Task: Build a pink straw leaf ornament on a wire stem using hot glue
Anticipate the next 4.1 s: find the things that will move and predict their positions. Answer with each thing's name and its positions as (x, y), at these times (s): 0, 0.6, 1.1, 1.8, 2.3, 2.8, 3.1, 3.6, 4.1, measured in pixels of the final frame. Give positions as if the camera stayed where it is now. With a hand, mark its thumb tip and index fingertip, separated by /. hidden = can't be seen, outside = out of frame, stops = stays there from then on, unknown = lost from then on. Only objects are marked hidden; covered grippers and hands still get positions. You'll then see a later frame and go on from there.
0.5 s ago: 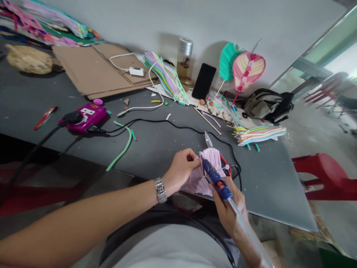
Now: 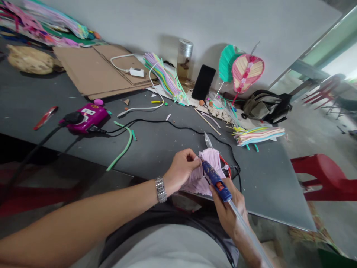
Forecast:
blue hot glue gun: (218, 184) (217, 182) (266, 173) (272, 178) stops
pink leaf on a wire stem: (202, 176) (201, 176) (207, 174) (210, 173) (210, 175) (211, 177) (212, 176) (213, 178) (210, 179)
left hand: (202, 161)/(196, 163) (202, 161)/(195, 163) (202, 162)/(195, 162) (207, 162)/(200, 162) (212, 172)/(211, 169) (214, 170)/(207, 171) (213, 164)/(207, 168) (215, 166)/(208, 165) (213, 164)/(207, 165)
right hand: (214, 188)/(216, 192) (214, 186)/(213, 187) (251, 174)/(249, 175) (217, 169)/(224, 155) (217, 170)/(220, 157) (219, 170)/(222, 158) (219, 170)/(223, 159) (218, 161)/(215, 153) (210, 160)/(206, 161)

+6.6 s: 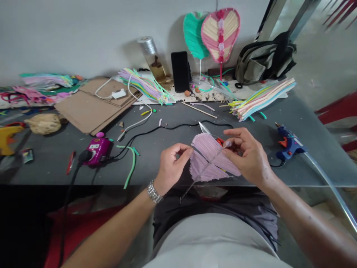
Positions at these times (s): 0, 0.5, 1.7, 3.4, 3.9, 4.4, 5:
pink leaf on a wire stem: (211, 159) (210, 160) (190, 151) hidden (181, 147) (183, 146) (185, 149)
left hand: (192, 151)/(192, 156) (188, 154)/(190, 157) (169, 153)/(168, 153) unknown
right hand: (223, 150)/(223, 136) (222, 149)/(220, 133) (239, 160)/(241, 163) (277, 108)/(276, 113) (248, 95)/(256, 95) unknown

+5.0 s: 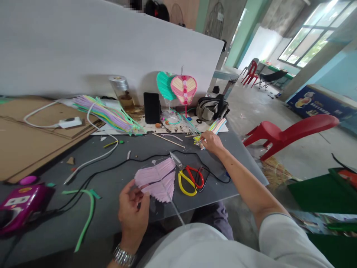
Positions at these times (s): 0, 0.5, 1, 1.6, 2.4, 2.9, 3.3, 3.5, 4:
pink leaf on a wire stem: (158, 180) (157, 181) (155, 182) (151, 183) (166, 177) (161, 188) (165, 184) (166, 200) (179, 196)
single pink pipe cleaner: hidden hidden (185, 149) (210, 174) (190, 164) (192, 199) (193, 196) (169, 176) (192, 165)
right hand: (204, 141)/(200, 140) (190, 145)/(188, 146) (179, 217)/(167, 220) (195, 170)/(189, 169) (187, 174)/(189, 175) (143, 244)/(144, 222) (156, 220)/(145, 214) (177, 195)/(169, 193) (190, 169)/(196, 170)

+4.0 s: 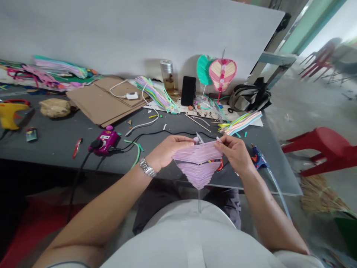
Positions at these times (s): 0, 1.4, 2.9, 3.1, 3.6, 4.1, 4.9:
pink leaf on a wire stem: (198, 163) (208, 161) (204, 160) (203, 161) (202, 162) (197, 163) (197, 171)
single pink pipe cleaner: (215, 141) (230, 143) (227, 147) (225, 152) (224, 172) (224, 194) hidden
left hand: (197, 145)/(196, 143) (204, 141)/(203, 140) (202, 143)/(200, 141) (202, 144)/(200, 142) (204, 143)/(200, 141) (200, 143)/(197, 139) (198, 145)/(197, 142)
right hand: (213, 143)/(217, 148) (226, 144)/(230, 149) (209, 144)/(202, 144) (208, 145)/(201, 145) (211, 147)/(205, 147) (206, 147)/(200, 151) (201, 150)/(196, 152)

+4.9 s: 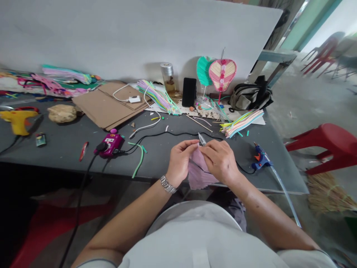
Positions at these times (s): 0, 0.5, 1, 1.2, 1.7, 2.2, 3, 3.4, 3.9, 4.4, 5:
pink leaf on a wire stem: (200, 170) (200, 173) (200, 171) (199, 171) (200, 172) (199, 174) (199, 173) (198, 174) (195, 172) (194, 170) (190, 169)
single pink pipe cleaner: hidden hidden hidden hidden hidden hidden (197, 153) (202, 155) (208, 158) (207, 157) (201, 156)
left hand: (200, 145)/(199, 143) (200, 148)/(197, 147) (195, 146)/(195, 146) (195, 149)/(195, 147) (195, 149)/(196, 150) (192, 150)/(191, 154) (191, 150)/(189, 155) (192, 150)/(188, 154) (188, 148)/(185, 152) (188, 147)/(185, 151) (183, 144)/(179, 149)
right hand: (203, 150)/(198, 152) (205, 153)/(199, 155) (202, 149)/(200, 151) (201, 150)/(200, 152) (202, 152)/(200, 153) (200, 153)/(198, 154) (200, 153)/(201, 157) (200, 158)/(200, 161) (209, 159)/(206, 156) (210, 159)/(204, 161) (204, 158)/(198, 159)

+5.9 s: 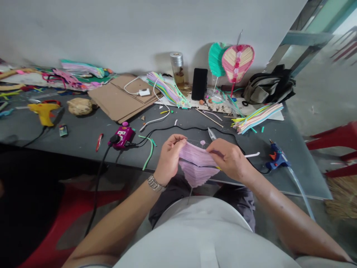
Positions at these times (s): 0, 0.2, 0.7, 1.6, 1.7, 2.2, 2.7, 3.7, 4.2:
pink leaf on a wire stem: (197, 164) (198, 165) (195, 160) (186, 160) (184, 159) (187, 161) (193, 160) (193, 158) (189, 151)
single pink pipe cleaner: (212, 153) (212, 152) (209, 145) (203, 132) (202, 130) (201, 131) (206, 132) (208, 135) (209, 137)
left hand: (188, 140)/(185, 141) (189, 141)/(186, 144) (185, 139)/(181, 142) (173, 143)/(172, 145) (171, 143)/(170, 144) (176, 147)/(177, 146) (194, 160)/(194, 158) (195, 160)/(195, 155) (194, 156)/(194, 155)
right hand: (214, 154)/(207, 155) (216, 153)/(208, 154) (212, 147)/(203, 147) (211, 136)/(210, 136) (208, 136)/(208, 136) (209, 135)/(208, 136) (194, 145)/(198, 146) (195, 145)/(198, 145) (203, 140)/(202, 138)

